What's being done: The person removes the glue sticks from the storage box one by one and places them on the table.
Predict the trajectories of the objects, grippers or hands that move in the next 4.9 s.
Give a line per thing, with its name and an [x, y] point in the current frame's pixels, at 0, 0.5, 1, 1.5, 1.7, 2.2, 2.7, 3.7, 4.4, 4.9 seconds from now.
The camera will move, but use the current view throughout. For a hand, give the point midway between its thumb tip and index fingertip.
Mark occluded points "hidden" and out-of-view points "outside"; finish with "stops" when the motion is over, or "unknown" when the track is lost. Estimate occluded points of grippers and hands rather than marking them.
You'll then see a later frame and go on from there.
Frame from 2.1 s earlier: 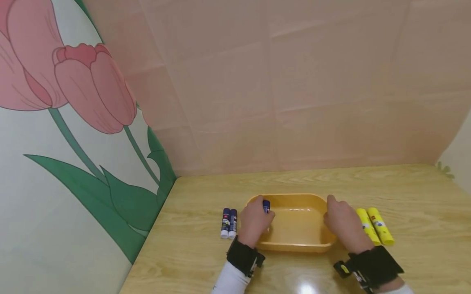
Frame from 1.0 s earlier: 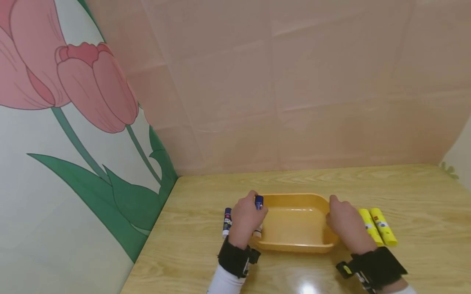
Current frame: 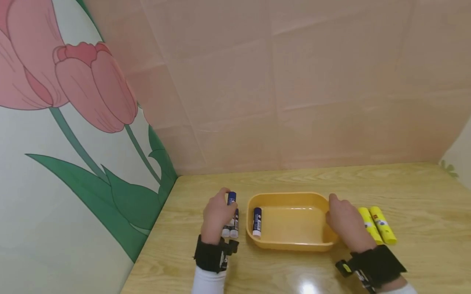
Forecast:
blue and white glue stick: [231, 205] [216, 210] [212, 214] [213, 217] [214, 219] [216, 219] stops
left hand: [245, 196] [230, 200] [225, 204] [226, 207] [227, 208] [228, 209] [228, 212] [231, 214] [230, 214] [229, 206]

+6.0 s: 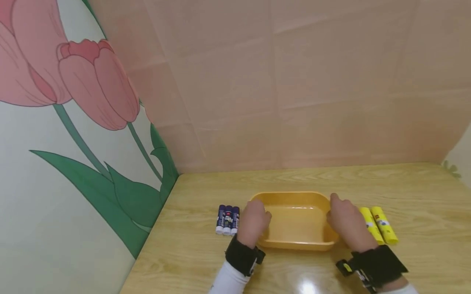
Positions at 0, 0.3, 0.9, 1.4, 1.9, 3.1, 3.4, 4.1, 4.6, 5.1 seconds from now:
blue and white glue stick: hidden hidden hidden hidden hidden [270, 204] [268, 205] [264, 205] [264, 205] [255, 206]
left hand: [277, 215] [277, 214] [279, 211] [278, 212] [279, 214] [281, 205] [281, 205] [279, 203] [278, 200] [270, 198]

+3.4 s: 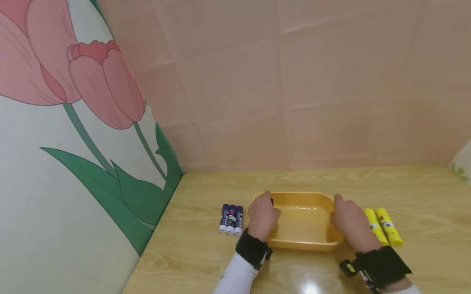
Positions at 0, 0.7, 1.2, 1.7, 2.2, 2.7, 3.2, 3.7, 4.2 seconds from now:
blue and white glue stick: [272, 204] [268, 204] [267, 204] [259, 205] [245, 205] [231, 206] [218, 209] [215, 213] hidden
left hand: [285, 204] [283, 202] [282, 199] [274, 197] [260, 196] [246, 196] [232, 198] [228, 203] unknown

